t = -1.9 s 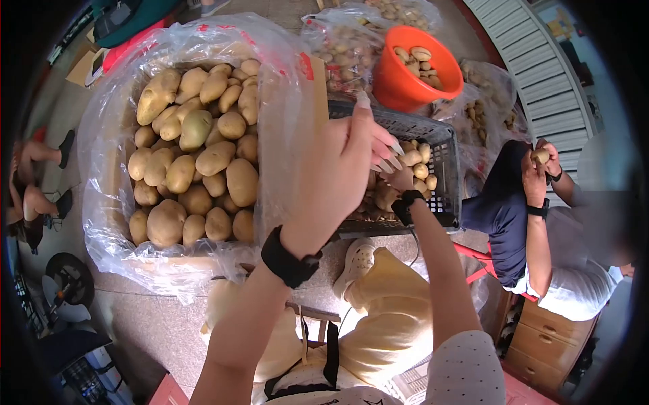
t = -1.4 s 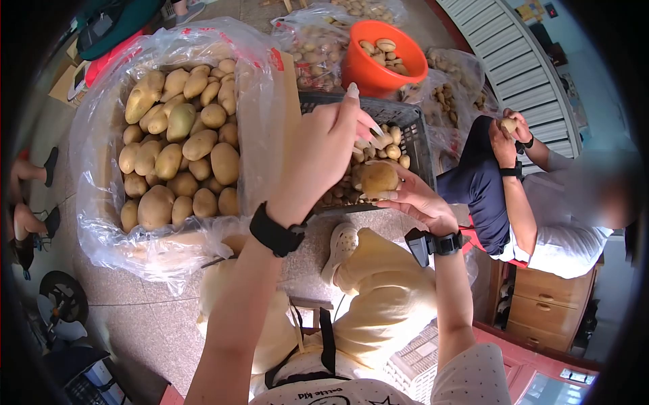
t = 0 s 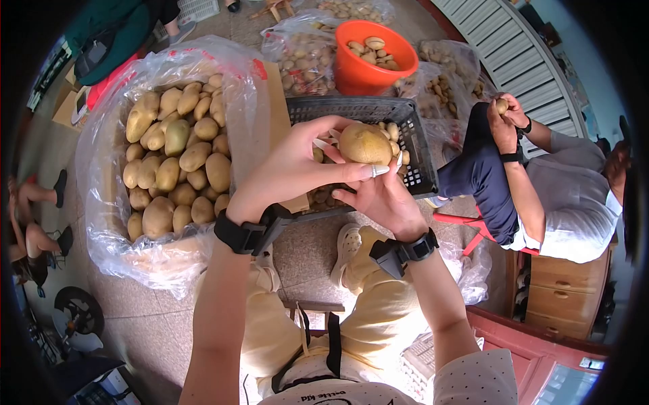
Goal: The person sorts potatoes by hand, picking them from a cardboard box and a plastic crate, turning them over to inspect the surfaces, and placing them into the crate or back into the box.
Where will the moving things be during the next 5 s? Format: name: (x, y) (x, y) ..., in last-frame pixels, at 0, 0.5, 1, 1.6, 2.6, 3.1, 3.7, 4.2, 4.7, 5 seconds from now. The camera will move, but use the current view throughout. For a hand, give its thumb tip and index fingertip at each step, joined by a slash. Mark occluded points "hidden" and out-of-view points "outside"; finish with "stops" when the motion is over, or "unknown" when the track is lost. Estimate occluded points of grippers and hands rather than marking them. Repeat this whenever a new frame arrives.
round tan potato: (365, 145) (324, 108) (240, 95) (180, 78) (199, 82) (207, 83) stops
left hand: (368, 175)/(364, 133) (338, 125)/(332, 103) (263, 97)/(224, 95) (193, 82)/(170, 69) (191, 69)/(177, 48) (348, 157)/(338, 134) (333, 148)/(327, 119) (333, 142)/(325, 114) (376, 131)/(402, 108) (549, 300)/(549, 309)
right hand: (393, 155)/(342, 141) (380, 150)/(330, 143) (373, 156)/(327, 149) (364, 146)/(323, 141) (430, 128)/(404, 117) (402, 157)/(405, 148) (372, 175)/(372, 160) (373, 169)/(372, 162) (364, 164)/(372, 148) (353, 169)/(359, 147)

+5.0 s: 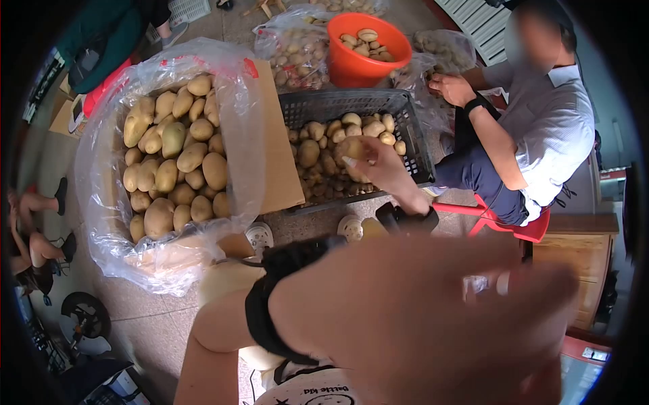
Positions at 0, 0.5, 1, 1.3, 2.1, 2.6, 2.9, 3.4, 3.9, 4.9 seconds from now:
oblong tan potato: (352, 150) (349, 157) (343, 160) (343, 161) (344, 160) (350, 156) (355, 153) (354, 152) (335, 142) (344, 150)
left hand: (531, 290)/(531, 300) (488, 253)/(498, 258) (434, 227)/(457, 224) (427, 239)/(456, 232) (403, 182)/(441, 166) (330, 161)/(376, 141) (334, 162)/(328, 109) (346, 187)/(353, 112) (333, 174)/(336, 109) (346, 193)/(357, 118)
right hand: (346, 162)/(351, 139) (346, 169)/(354, 139) (341, 176)/(348, 145) (341, 176)/(345, 145) (341, 176)/(348, 146) (346, 166)/(352, 142) (378, 148)/(358, 137) (382, 147)/(347, 140) (369, 144)/(345, 137) (375, 139)/(327, 136)

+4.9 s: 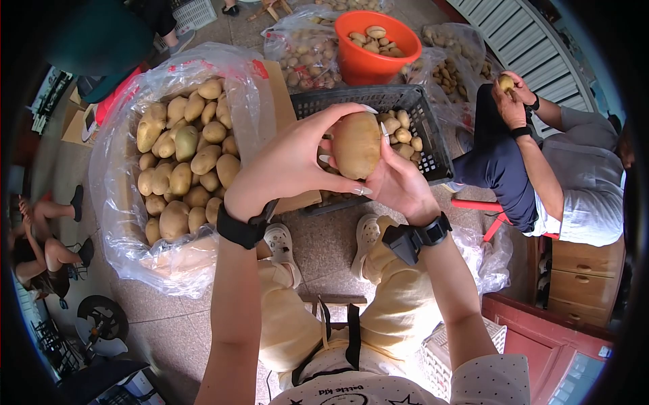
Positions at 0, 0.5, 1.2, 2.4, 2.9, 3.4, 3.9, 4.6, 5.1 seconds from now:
oblong tan potato: (357, 145) (326, 127) (133, 148) (170, 137) stops
yellow oval potato with a dark mark: hidden hidden hidden hidden hidden hidden hidden (364, 121) (375, 139)
left hand: (360, 189)/(368, 111) (331, 164)/(326, 96) (138, 153)/(120, 138) (312, 86)/(322, 67) (315, 125)/(316, 103) (292, 113)/(290, 95) (306, 126)/(299, 102) (291, 113)/(289, 99) (327, 123)/(333, 100)

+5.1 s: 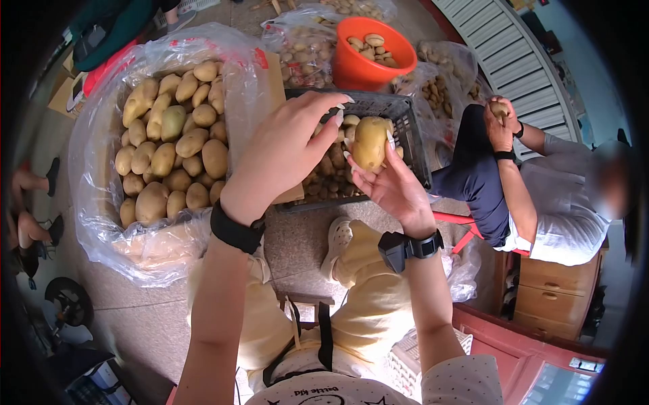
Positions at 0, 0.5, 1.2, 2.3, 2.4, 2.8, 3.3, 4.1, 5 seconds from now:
yellow oval potato with a dark mark: (370, 143) (373, 145) (362, 151) (347, 153) (348, 154) (332, 152) (335, 162) (194, 87) (200, 91)
left hand: (332, 120)/(341, 99) (352, 157)/(354, 101) (362, 183)/(364, 120) (349, 194)/(365, 123) (345, 191)/(361, 123) (321, 183)/(348, 121) (337, 186)/(349, 128) (216, 101)/(204, 74) (351, 143)/(345, 131)
right hand: (390, 141)/(361, 138) (395, 138)/(359, 135) (391, 142)/(336, 138) (372, 151)/(335, 150) (374, 150)/(333, 147) (364, 153)/(335, 148) (350, 160)/(326, 156) (367, 149)/(338, 141) (379, 149)/(375, 152)

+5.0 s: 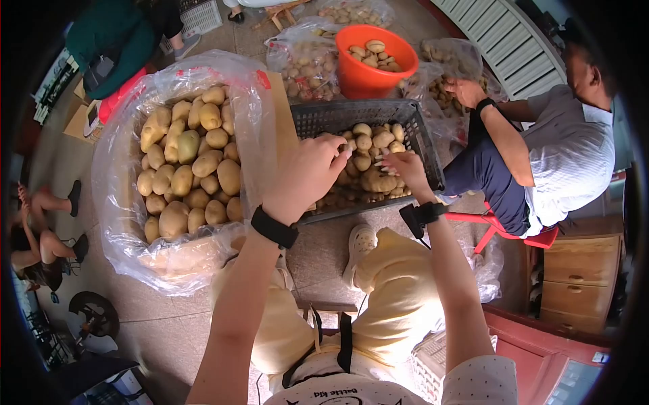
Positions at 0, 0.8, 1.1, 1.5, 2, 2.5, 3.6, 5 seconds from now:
round potato with a knob: hidden hidden hidden (364, 148) (360, 162) (340, 169) (354, 152) (209, 132)
left hand: (349, 152)/(344, 141) (302, 123)/(297, 100) (304, 128)/(300, 107) (295, 126)/(293, 105) (315, 136)/(322, 109) (316, 132)/(322, 111) (342, 178)/(335, 140) (221, 124)/(195, 148)
right hand: (385, 155)/(382, 158) (360, 166)/(358, 157) (361, 162)/(357, 157) (366, 164)/(359, 141) (365, 186)/(360, 141) (342, 184)/(336, 150) (379, 142)/(331, 152) (369, 144)/(334, 161)

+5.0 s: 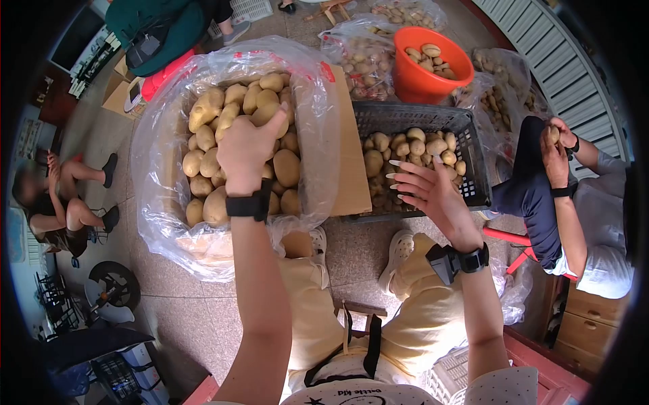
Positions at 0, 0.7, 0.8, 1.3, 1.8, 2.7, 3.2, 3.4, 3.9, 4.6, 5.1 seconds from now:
round potato with a knob: (271, 119) (284, 126) stops
left hand: (287, 112)/(253, 134) (287, 122)/(264, 129) (287, 115)/(270, 122) (393, 155)/(377, 159) (387, 178)/(372, 175) (392, 178)/(379, 176) (390, 185)/(381, 182) (389, 187)/(381, 182) (389, 168)/(380, 168) (386, 138)/(388, 117) (385, 128)/(384, 108)
right hand: (438, 155)/(400, 167) (451, 154)/(415, 161) (465, 153)/(435, 153) (469, 160)/(457, 171) (411, 201)/(410, 199) (468, 163)/(467, 150) (446, 169)/(451, 150) (442, 167)/(450, 153) (436, 149)/(432, 145) (459, 150)/(424, 132) (462, 149)/(419, 138)

